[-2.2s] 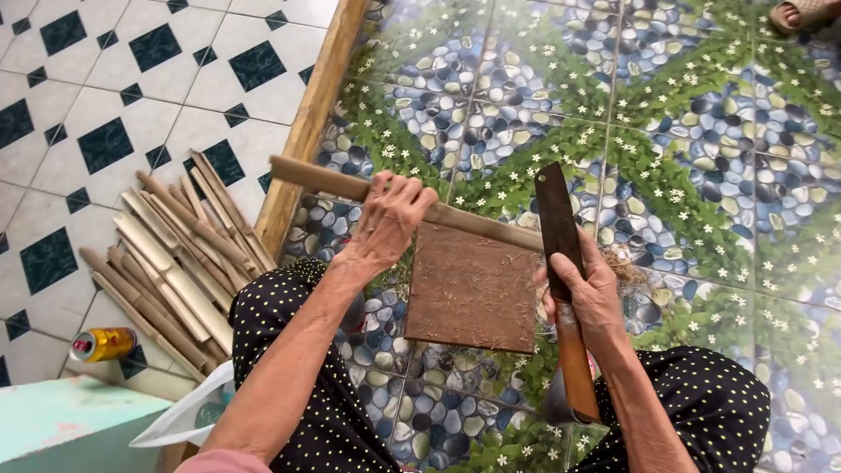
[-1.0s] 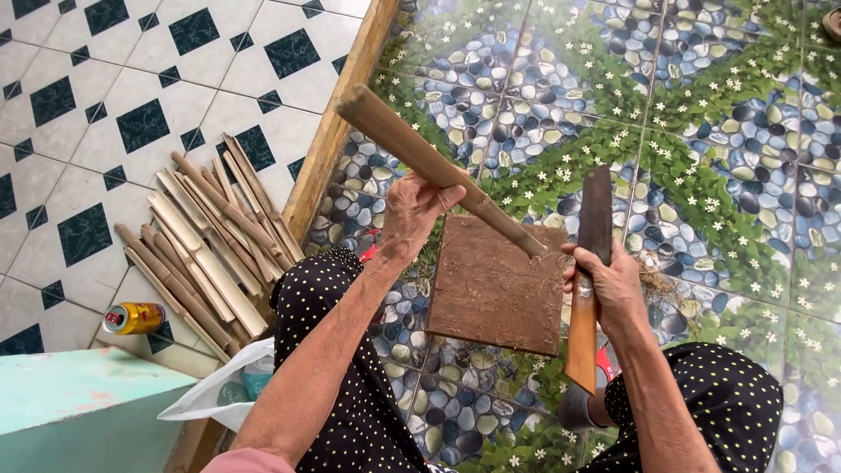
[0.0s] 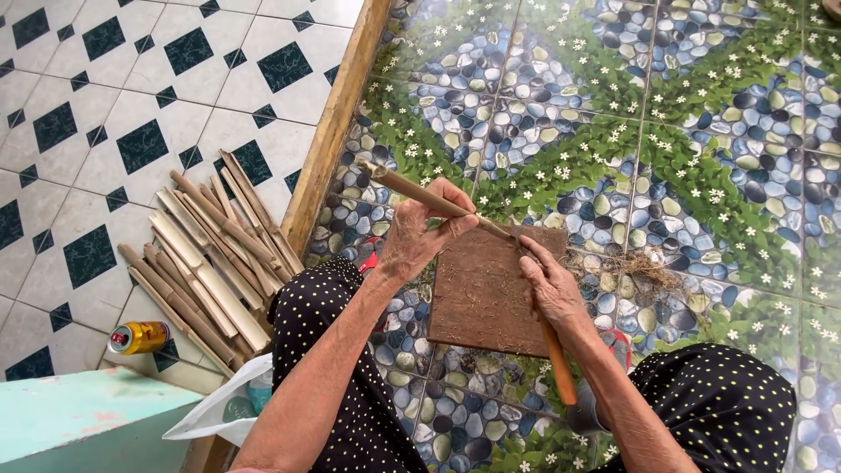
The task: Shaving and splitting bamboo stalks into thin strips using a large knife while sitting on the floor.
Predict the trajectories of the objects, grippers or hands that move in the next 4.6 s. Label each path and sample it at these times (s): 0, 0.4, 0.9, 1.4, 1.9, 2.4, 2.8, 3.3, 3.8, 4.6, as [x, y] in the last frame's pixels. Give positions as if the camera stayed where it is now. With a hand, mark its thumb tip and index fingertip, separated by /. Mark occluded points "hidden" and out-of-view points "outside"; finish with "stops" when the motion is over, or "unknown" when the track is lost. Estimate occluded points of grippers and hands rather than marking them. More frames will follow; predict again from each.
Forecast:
split bamboo stalk: [443, 206] [439, 205] [448, 200] [453, 207] [449, 201] [464, 206] [468, 219] [468, 227] [466, 227] [459, 217]
large knife with wooden handle: [543, 313] [551, 314] [590, 293] [585, 312] [539, 292] [543, 280] [538, 315] [540, 315] [544, 292] [547, 290]
left hand: [479, 219]/[469, 211] [479, 225]/[468, 216] [476, 212]/[470, 191] [470, 215]/[479, 201] [469, 208]/[474, 199] [484, 209]/[488, 203] [495, 221]/[489, 215] [493, 229]/[484, 226] [490, 230]/[485, 227] [479, 219]/[485, 212]
right hand: [522, 258]/[521, 240] [527, 276]/[525, 254] [572, 282]/[598, 253] [545, 258]/[556, 228] [529, 278]/[526, 252] [531, 270]/[540, 238] [531, 292]/[528, 257] [530, 289]/[525, 256] [543, 280]/[535, 256] [548, 271]/[544, 256]

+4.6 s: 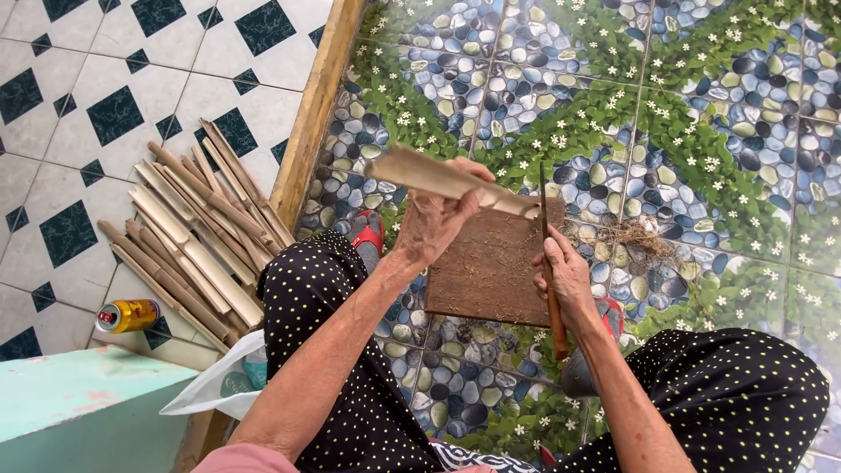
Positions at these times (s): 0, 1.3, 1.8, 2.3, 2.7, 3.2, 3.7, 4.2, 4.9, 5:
split bamboo stalk: [463, 185] [538, 198] [545, 215] [533, 212] [515, 209] [533, 196] [524, 195] [513, 191] [514, 186] [518, 186]
large knife with wooden handle: [548, 260] [587, 258] [549, 276] [613, 254] [699, 244] [574, 275] [715, 245] [643, 248] [557, 275] [558, 276]
left hand: [484, 187]/[489, 179] [518, 217]/[517, 204] [529, 247]/[519, 214] [510, 240]/[504, 208] [491, 237]/[489, 204] [513, 226]/[503, 197] [496, 224]/[488, 195] [504, 217]/[493, 195] [500, 212]/[498, 183] [503, 214]/[500, 184]
right hand: [550, 241]/[546, 226] [589, 240]/[581, 219] [541, 260]/[532, 228] [609, 237]/[610, 203] [694, 216]/[703, 209] [573, 254]/[568, 217] [731, 212]/[736, 175] [652, 221]/[651, 191] [547, 247]/[534, 221] [545, 244]/[536, 212]

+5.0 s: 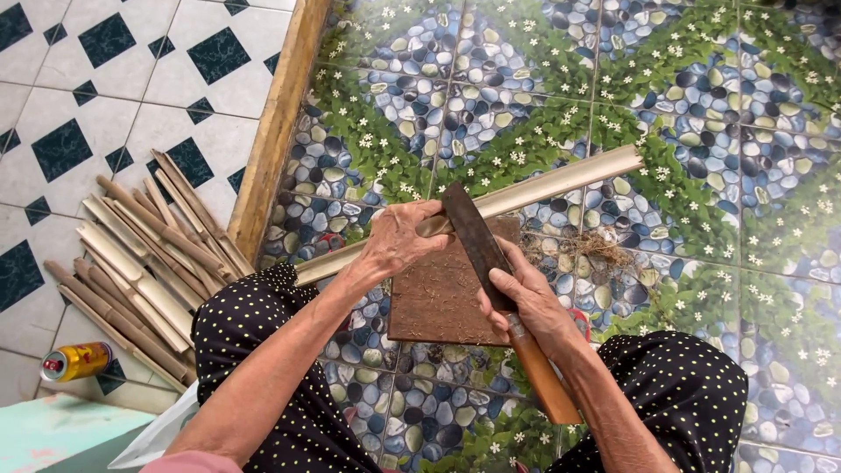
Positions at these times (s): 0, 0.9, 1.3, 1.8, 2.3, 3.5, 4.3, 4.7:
split bamboo stalk: [467, 212] [452, 217] [458, 217] [452, 224] [446, 227] [466, 224] [462, 227] [455, 226]
large knife with wooden handle: [506, 302] [647, 264] [523, 297] [577, 275] [615, 267] [526, 289] [513, 301] [562, 277]
left hand: [453, 240]/[450, 210] [424, 246]/[431, 209] [440, 235]/[449, 214] [437, 239]/[446, 219] [431, 242]/[438, 227] [450, 243]/[452, 227] [446, 251]/[446, 233] [442, 246]/[438, 230]
right hand: [491, 271]/[482, 239] [654, 231]/[661, 190] [518, 268]/[514, 228] [570, 244]/[566, 206] [614, 230]/[649, 190] [522, 258]/[519, 222] [504, 267]/[494, 241] [558, 245]/[549, 217]

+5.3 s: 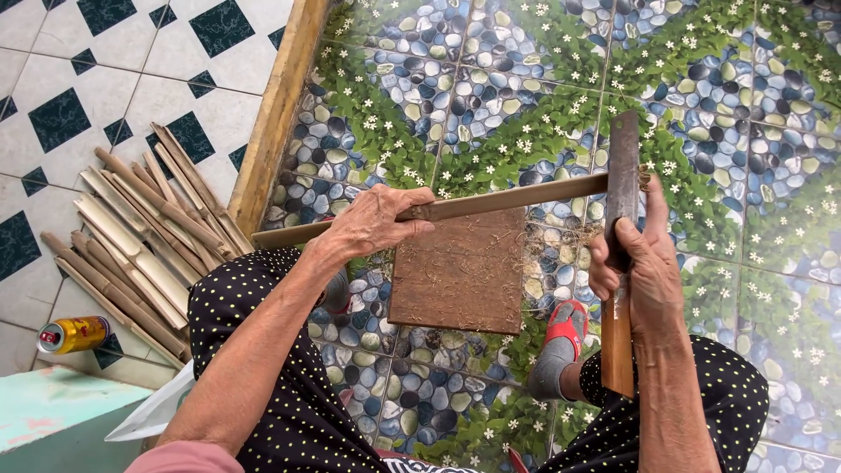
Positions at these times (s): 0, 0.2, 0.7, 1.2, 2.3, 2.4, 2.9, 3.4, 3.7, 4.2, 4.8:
split bamboo stalk: [449, 208] [441, 205] [418, 203] [457, 189] [468, 209] [469, 210] [469, 212] [467, 210] [467, 210] [473, 208] [488, 209]
large knife with wooden handle: [620, 254] [618, 256] [632, 260] [572, 266] [631, 251] [631, 253] [629, 251] [625, 248] [625, 250] [522, 282] [642, 249]
left hand: [431, 226]/[438, 208] [422, 222]/[426, 200] [410, 215]/[409, 200] [440, 209]/[433, 193] [447, 231]/[448, 222] [446, 234]/[449, 223] [444, 234]/[445, 228] [445, 232]/[450, 217] [445, 232]/[447, 220] [453, 231]/[455, 215] [448, 246]/[451, 210]
right hand: [622, 220]/[644, 175] [616, 223]/[646, 168] [641, 217]/[662, 174] [576, 231]/[577, 192] [636, 218]/[648, 171] [639, 218]/[660, 175] [637, 215]/[674, 168] [633, 214]/[680, 169] [631, 214]/[677, 169] [520, 253]/[525, 211] [649, 211]/[662, 172]

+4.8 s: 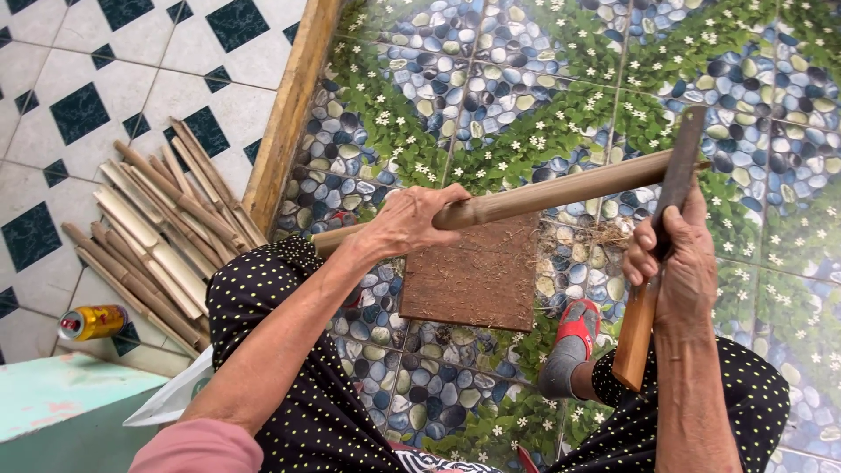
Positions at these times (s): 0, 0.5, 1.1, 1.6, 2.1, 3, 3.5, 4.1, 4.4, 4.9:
split bamboo stalk: [502, 205] [512, 199] [479, 206] [504, 212] [514, 221] [515, 222] [513, 221] [521, 218] [528, 215] [525, 208]
large knife with wooden handle: [660, 247] [536, 278] [614, 265] [579, 271] [571, 253] [560, 257] [561, 254] [572, 246] [588, 236] [575, 235]
left hand: [461, 241]/[464, 205] [456, 234]/[478, 207] [448, 230]/[446, 199] [479, 245]/[499, 221] [483, 255]/[505, 224] [479, 261]/[506, 225] [477, 258]/[506, 224] [480, 262]/[510, 225] [487, 254]/[516, 226] [485, 238]/[510, 226]
right hand: [668, 208]/[682, 169] [530, 249]/[536, 206] [612, 227]/[611, 218] [563, 232]/[564, 209] [567, 221]/[566, 229] [552, 225]/[552, 235] [556, 224]/[554, 233] [567, 217]/[565, 229] [583, 207]/[580, 223] [573, 212]/[569, 228]

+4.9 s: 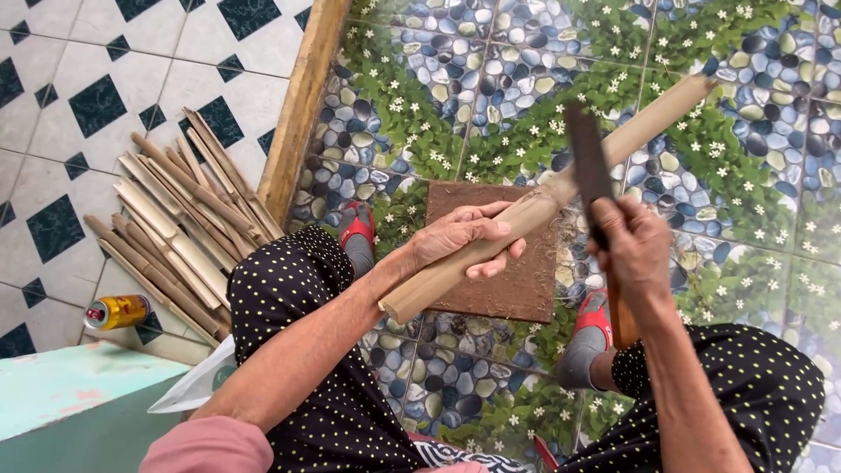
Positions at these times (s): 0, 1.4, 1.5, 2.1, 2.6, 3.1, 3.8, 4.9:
split bamboo stalk: [549, 198] [541, 206] [547, 210] [577, 223] [566, 210] [468, 155] [480, 179] [470, 175]
large knife with wooden handle: [602, 227] [611, 236] [607, 235] [619, 227] [610, 231] [581, 247] [573, 253] [581, 254]
left hand: [507, 230]/[533, 217] [524, 237]/[539, 218] [530, 245]/[546, 224] [544, 230]/[571, 234] [563, 216]/[563, 188] [453, 145]/[454, 134] [480, 169]/[485, 157] [461, 159]/[466, 142]
right hand: [600, 203]/[595, 219] [610, 207]/[606, 206] [599, 208]/[592, 206] [612, 205]/[611, 214] [613, 197]/[608, 206] [579, 213]/[568, 210] [570, 218]/[559, 210] [588, 217]/[583, 217]

